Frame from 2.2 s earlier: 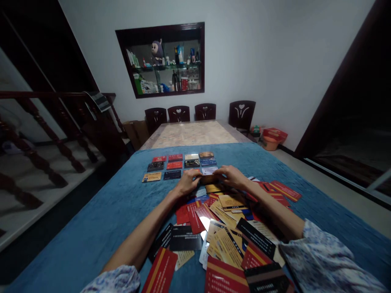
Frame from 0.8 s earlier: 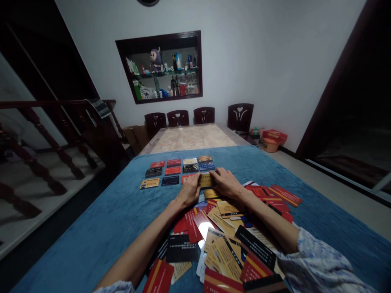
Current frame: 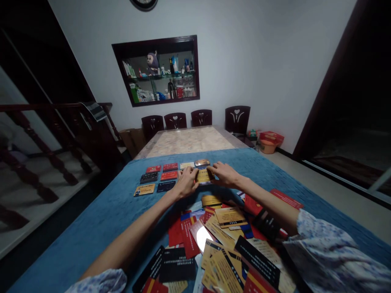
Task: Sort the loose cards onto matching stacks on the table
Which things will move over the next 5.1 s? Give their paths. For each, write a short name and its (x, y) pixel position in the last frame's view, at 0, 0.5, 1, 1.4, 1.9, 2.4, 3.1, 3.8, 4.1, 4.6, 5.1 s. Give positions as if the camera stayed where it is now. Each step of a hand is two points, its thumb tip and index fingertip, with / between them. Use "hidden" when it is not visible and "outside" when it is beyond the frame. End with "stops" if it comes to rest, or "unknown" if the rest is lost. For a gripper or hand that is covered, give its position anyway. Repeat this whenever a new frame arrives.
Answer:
gold card: (203, 176) (203, 163) stops
left hand: (197, 183)/(200, 172) (199, 170)/(199, 164) (199, 165)/(199, 162) (197, 166)/(199, 165) (196, 167)/(199, 166) (197, 168)/(200, 165) (198, 165)/(203, 160) (202, 193)/(210, 192) (196, 205)/(213, 205) (196, 203)/(207, 202) (199, 202)/(203, 204)
right hand: (212, 181)/(208, 171) (212, 168)/(209, 163) (210, 164)/(208, 161) (210, 166)/(207, 163) (209, 166)/(206, 165) (209, 169)/(207, 166) (211, 163)/(206, 157) (214, 172)/(210, 174) (217, 185)/(214, 187) (216, 198)/(213, 197) (212, 204)/(211, 197)

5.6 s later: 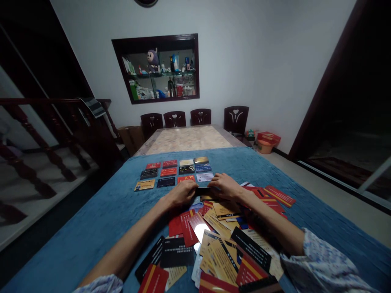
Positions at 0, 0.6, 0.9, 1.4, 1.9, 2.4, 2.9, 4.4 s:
gold card: (203, 190) (202, 185) (202, 186) (203, 186) (203, 186) (202, 185) (202, 185) (203, 164)
left hand: (194, 190)/(199, 192) (192, 185)/(198, 183) (193, 186)/(201, 183) (193, 190)/(201, 183) (196, 192)/(201, 181) (195, 193)/(199, 178) (196, 192)/(200, 179) (195, 170)/(197, 165)
right hand: (212, 190)/(208, 190) (211, 183)/(205, 179) (211, 185)/(205, 180) (214, 189)/(206, 179) (213, 187)/(205, 179) (212, 190)/(205, 178) (211, 188)/(206, 179) (210, 168)/(209, 164)

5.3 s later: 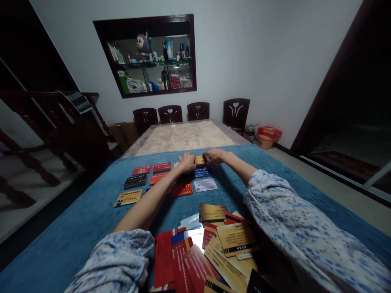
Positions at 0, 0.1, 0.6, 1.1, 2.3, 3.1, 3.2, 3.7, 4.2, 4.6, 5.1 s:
left hand: (194, 165)/(195, 163) (194, 165)/(195, 163) (193, 167)/(195, 165) (194, 168)/(197, 166) (195, 168)/(201, 160) (206, 200)/(216, 192) (208, 203)/(218, 196) (214, 218)/(226, 211) (230, 234)/(235, 228) (227, 245)/(225, 252) (229, 248)/(221, 249)
right hand: (208, 165)/(205, 161) (208, 165)/(205, 162) (208, 165)/(204, 162) (207, 167)/(204, 165) (213, 159)/(207, 155) (229, 181)/(224, 183) (231, 185)/(226, 186) (244, 205)/(243, 210) (258, 233)/(248, 228) (256, 245)/(244, 235) (254, 246)/(243, 234)

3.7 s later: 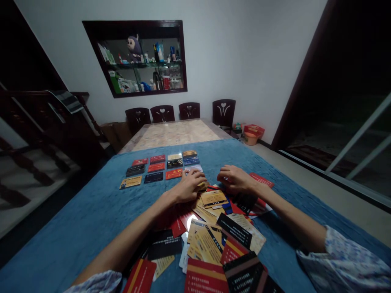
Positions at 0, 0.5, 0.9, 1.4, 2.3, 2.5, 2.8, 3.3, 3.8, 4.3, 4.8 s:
yellow card with black stripe: (214, 199) (214, 199) (215, 197) (215, 196) (211, 186) (210, 186) (211, 186) (210, 183) (210, 182) (209, 182) (194, 184)
left hand: (199, 190)/(208, 184) (208, 195)/(212, 193) (206, 202)/(205, 207) (207, 205)/(202, 206) (202, 190)/(210, 190) (200, 187)/(209, 183) (198, 188)/(205, 185) (196, 189)/(208, 180) (198, 188)/(209, 174) (197, 188)/(207, 176) (182, 191)/(191, 179)
right hand: (220, 179)/(219, 183) (226, 193)/(221, 192) (225, 200)/(219, 197) (224, 202)/(218, 197) (222, 185)/(216, 183) (222, 184)/(215, 182) (223, 186)/(215, 181) (221, 186)/(212, 176) (218, 187)/(213, 175) (216, 188)/(213, 177) (201, 190)/(198, 179)

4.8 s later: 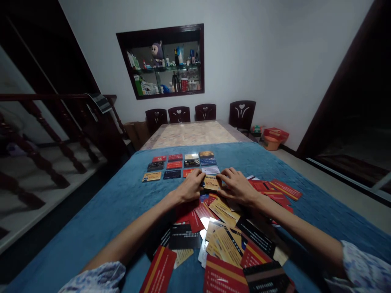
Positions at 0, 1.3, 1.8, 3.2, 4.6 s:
yellow card with black stripe: (211, 183) (156, 178) (151, 177) stops
left hand: (200, 189)/(209, 178) (149, 185)/(157, 175) (145, 184)/(152, 176) (146, 183)/(151, 178) (189, 209)/(199, 203)
right hand: (218, 190)/(216, 179) (164, 183)/(166, 177) (158, 182)/(160, 177) (160, 178)/(161, 174) (199, 191)/(194, 187)

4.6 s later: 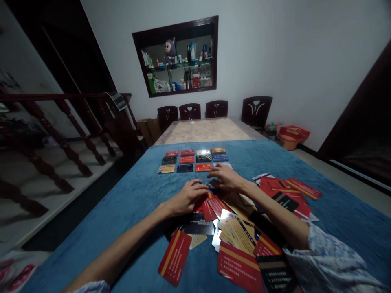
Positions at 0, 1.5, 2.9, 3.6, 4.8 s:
red card with gold stripe: (205, 206) (197, 196) (186, 196) (184, 192) (181, 185)
left hand: (201, 199)/(212, 194) (195, 194)/(195, 192) (183, 204)/(186, 198) (178, 197)/(179, 199) (170, 186)/(178, 182)
right hand: (211, 184)/(206, 180) (201, 194)/(199, 194) (195, 192)/(185, 188) (192, 193)/(187, 189) (191, 182)/(187, 180)

